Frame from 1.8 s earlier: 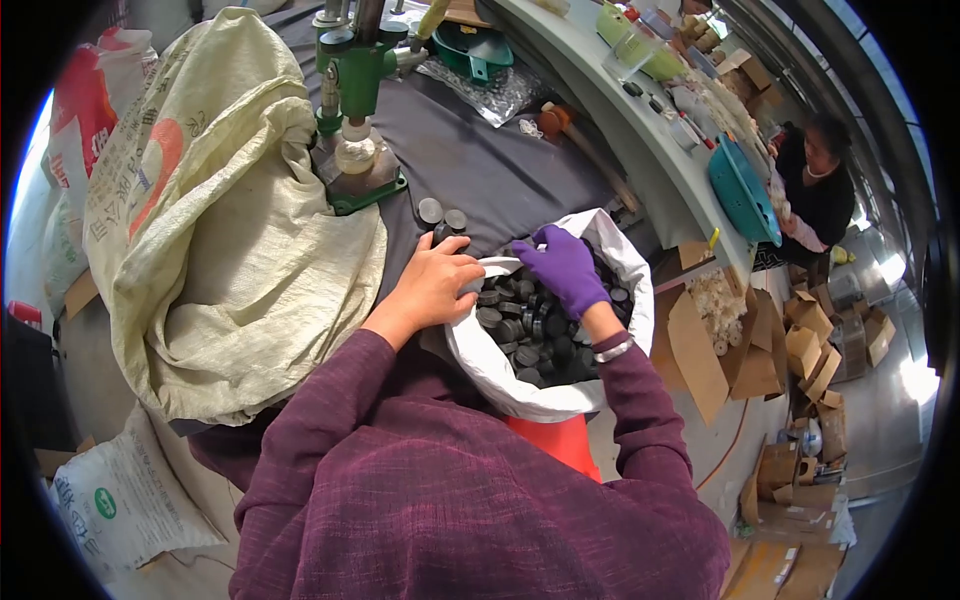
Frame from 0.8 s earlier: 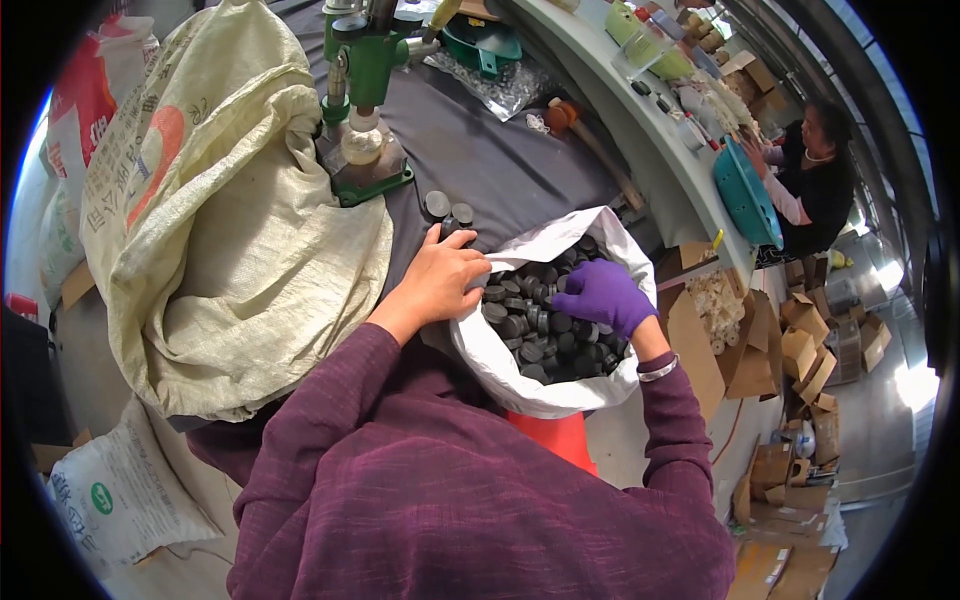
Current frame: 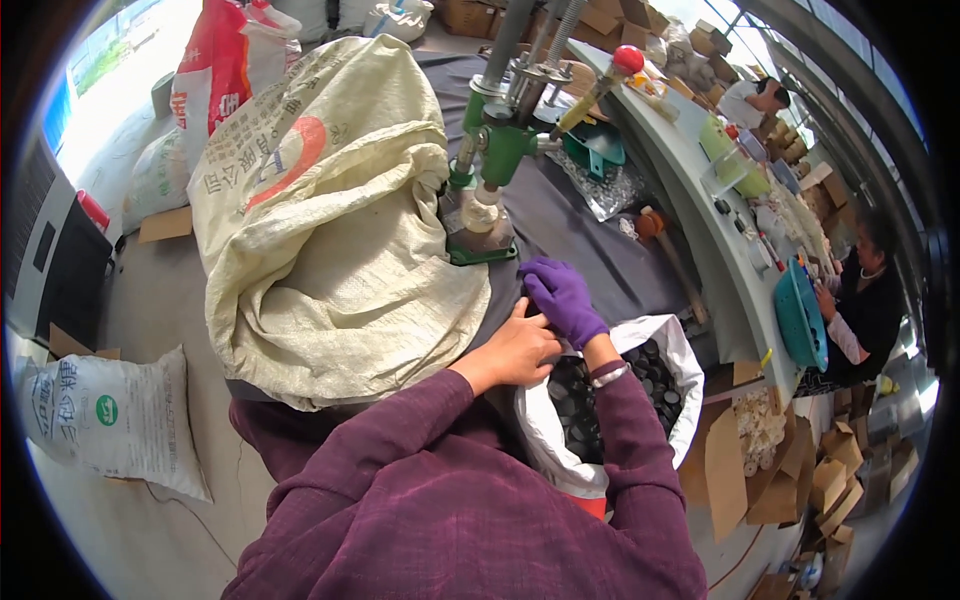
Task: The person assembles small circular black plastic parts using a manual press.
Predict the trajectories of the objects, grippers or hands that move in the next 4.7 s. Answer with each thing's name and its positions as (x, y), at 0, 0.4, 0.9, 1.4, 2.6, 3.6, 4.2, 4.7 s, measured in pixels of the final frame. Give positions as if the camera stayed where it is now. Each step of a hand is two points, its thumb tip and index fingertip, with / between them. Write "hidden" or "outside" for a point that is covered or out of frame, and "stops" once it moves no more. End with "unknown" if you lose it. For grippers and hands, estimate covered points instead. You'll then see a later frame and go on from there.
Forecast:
left hand: (541, 367)/(553, 351) (544, 365)/(550, 353) (536, 364)/(540, 350) (536, 364)/(550, 346) (538, 363)/(551, 348) (538, 344)/(532, 338) (534, 340)/(521, 340) (529, 338)/(520, 340)
right hand: (526, 282)/(523, 267) (529, 272)/(532, 262) (529, 251)/(532, 250) (531, 254)/(539, 253) (617, 323)/(623, 316) (614, 317)/(618, 308) (591, 376)/(595, 362) (607, 398)/(624, 365)

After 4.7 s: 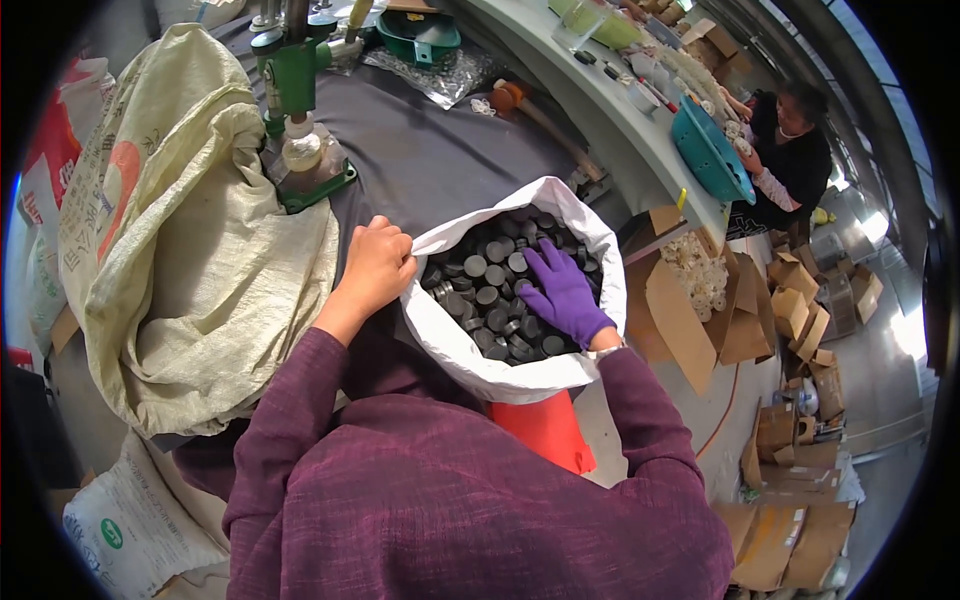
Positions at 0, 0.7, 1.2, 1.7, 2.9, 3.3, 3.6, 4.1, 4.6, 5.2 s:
round black plastic cap: hidden hidden hidden hidden hidden (506, 281) (524, 276) (526, 260) (445, 328) (447, 337)
left hand: (409, 258)/(400, 264) (410, 266)/(397, 266) (390, 284)/(393, 274) (425, 317)/(428, 297) (409, 315)/(418, 307) (410, 320)/(420, 309) (408, 321)/(418, 310) (409, 320)/(417, 309) (452, 347)/(423, 333) (457, 359)/(422, 353)
right hand: (521, 292)/(528, 252) (455, 304)/(466, 267) (539, 264)/(536, 247) (546, 263)/(549, 247) (488, 292)/(493, 286) (501, 284)/(490, 266) (527, 286)/(502, 264) (539, 264)/(511, 252) (461, 336)/(442, 310) (452, 341)/(441, 319)

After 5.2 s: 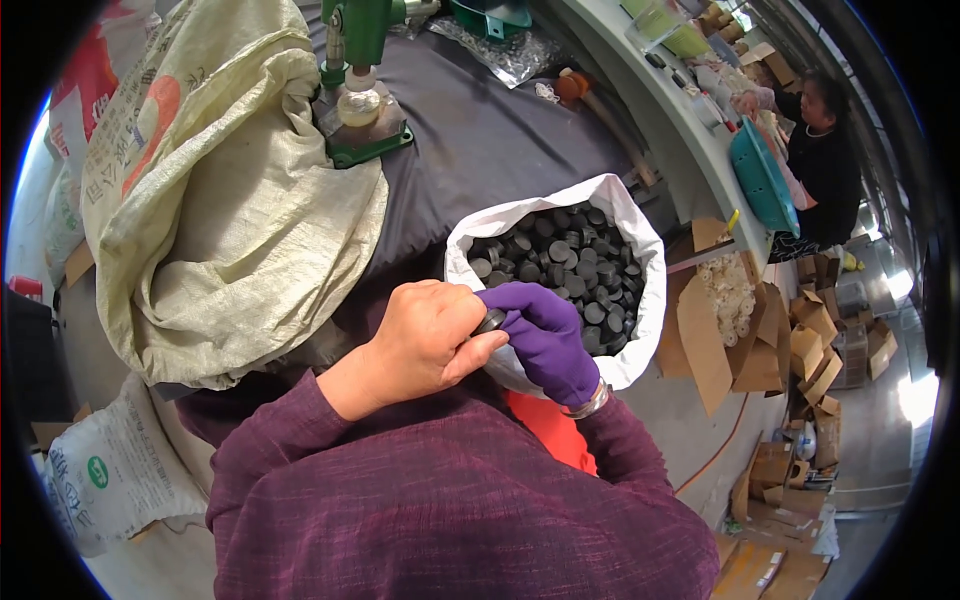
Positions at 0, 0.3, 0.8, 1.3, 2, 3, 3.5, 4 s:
round black plastic cap: (489, 319) (499, 305) (480, 292) (442, 286) hidden hidden hidden hidden
round black plastic cap: hidden hidden hidden hidden hidden hidden (491, 332) (483, 351)
left hand: (497, 344)/(462, 333) (498, 342)/(476, 310) (477, 316)/(469, 276) (442, 289)/(447, 290) (510, 318)/(516, 283) (495, 327)/(495, 294) (483, 346)/(476, 324) (477, 371)/(451, 354)
right hand: (493, 324)/(485, 300) (498, 295)/(472, 286) (472, 321)/(469, 287) (453, 309)/(458, 266) (579, 271)/(575, 255) (536, 315)/(532, 293) (495, 345)/(497, 303) (485, 351)/(475, 320)

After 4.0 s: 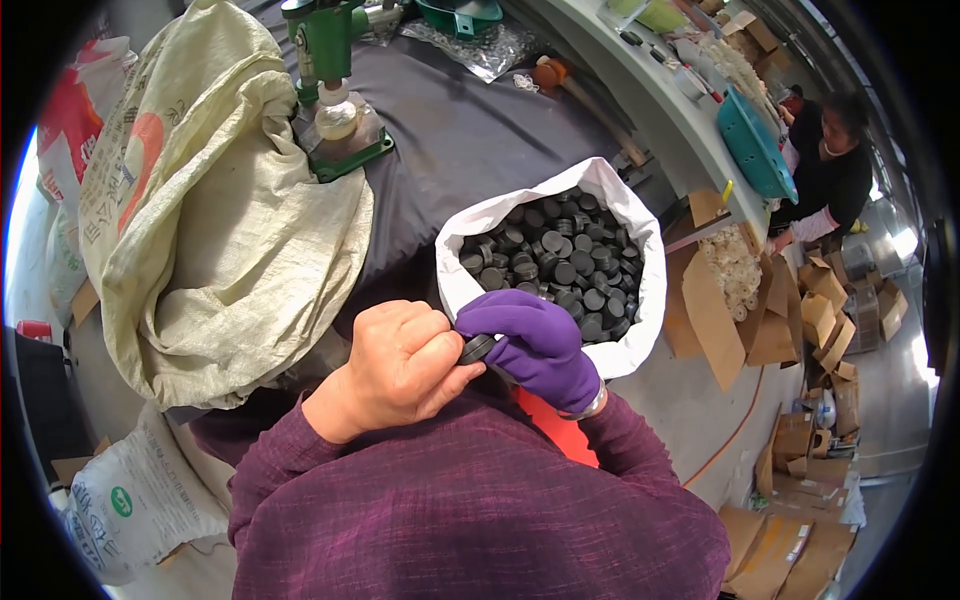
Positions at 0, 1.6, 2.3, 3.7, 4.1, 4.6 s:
round black plastic cap: (477, 349) (437, 314) (438, 347) (425, 296) stops
left hand: (473, 369)/(444, 355) (433, 329)/(430, 302) (444, 365)/(417, 358) (423, 314)/(414, 297) (418, 314)/(413, 289) (406, 308)/(411, 283)
right hand: (479, 349)/(466, 320) (444, 329)/(436, 284) (439, 355)/(425, 333) (439, 300)/(427, 265) stops

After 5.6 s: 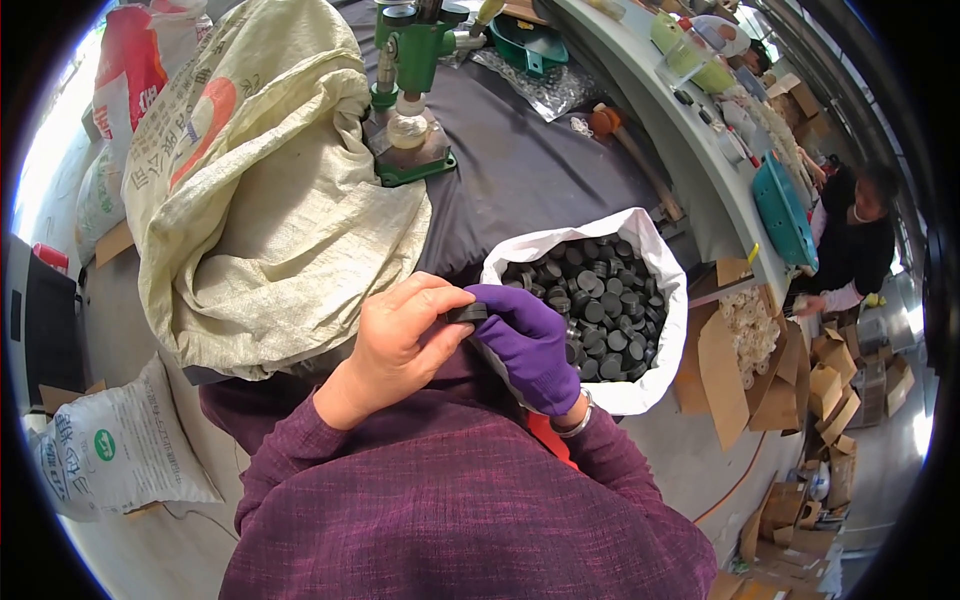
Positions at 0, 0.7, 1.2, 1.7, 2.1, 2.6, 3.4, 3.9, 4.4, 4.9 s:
round black plastic cap: (468, 312) (463, 316) (462, 326) (460, 346) (455, 363) (465, 364) (468, 324) (447, 313) (428, 332) (428, 334)
left hand: (462, 329)/(467, 299) (453, 325)/(455, 301) (459, 340)/(450, 315) (468, 366)/(432, 338) (472, 384)/(432, 368) (480, 380)/(431, 378) (461, 348)/(441, 333) (462, 339)/(452, 283) (413, 283)/(443, 306) (413, 293)/(442, 304)
right hand: (475, 324)/(468, 294) (473, 327)/(470, 289) (468, 326)/(457, 301) (463, 350)/(446, 322) (466, 365)/(438, 339) (474, 354)/(447, 353) (471, 326)/(453, 304) (454, 328)/(434, 332) (452, 322)/(447, 317) (431, 350)/(432, 301)

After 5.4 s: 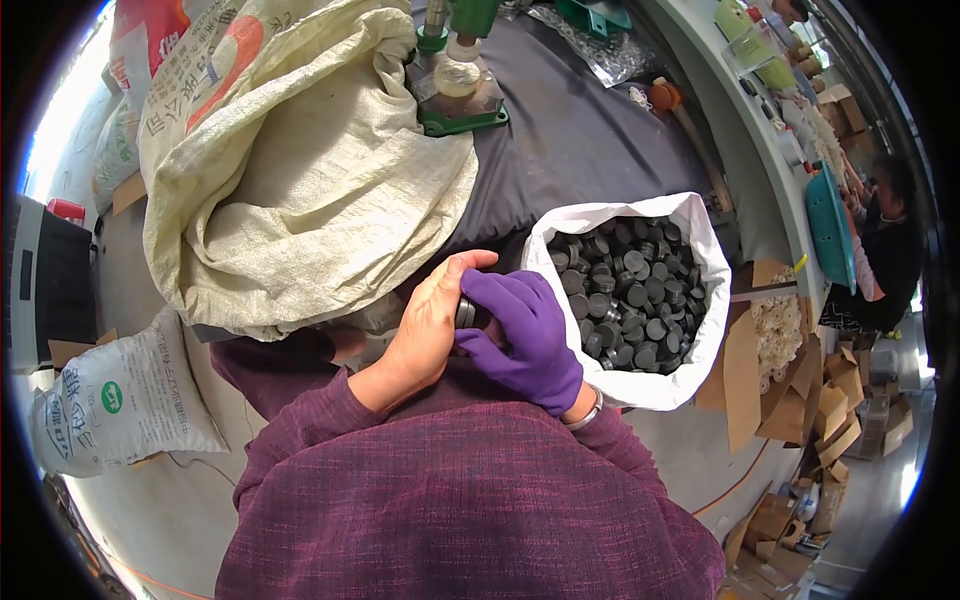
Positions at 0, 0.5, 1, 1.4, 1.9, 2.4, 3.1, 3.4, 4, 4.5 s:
round black plastic cap: (465, 312) (469, 303) (468, 322) (483, 321) (479, 363) (479, 374) (473, 331) (459, 306) hidden hidden
left hand: (456, 256)/(496, 261) (466, 271)/(490, 262) (469, 270)/(494, 274) (490, 350)/(471, 300) (482, 382)/(440, 365) (485, 390)/(442, 382) (491, 365)/(475, 314) (449, 284)/(459, 317) (451, 287)/(441, 321) (452, 293)/(454, 323)
right hand: (462, 334)/(467, 279) (473, 321)/(483, 268) (470, 326)/(472, 291) (481, 329)/(486, 296) (481, 365)/(464, 331) (488, 371)/(462, 353) (496, 305)/(464, 278) (484, 306)/(479, 272) (462, 325)/(457, 277) (459, 323)/(451, 281)

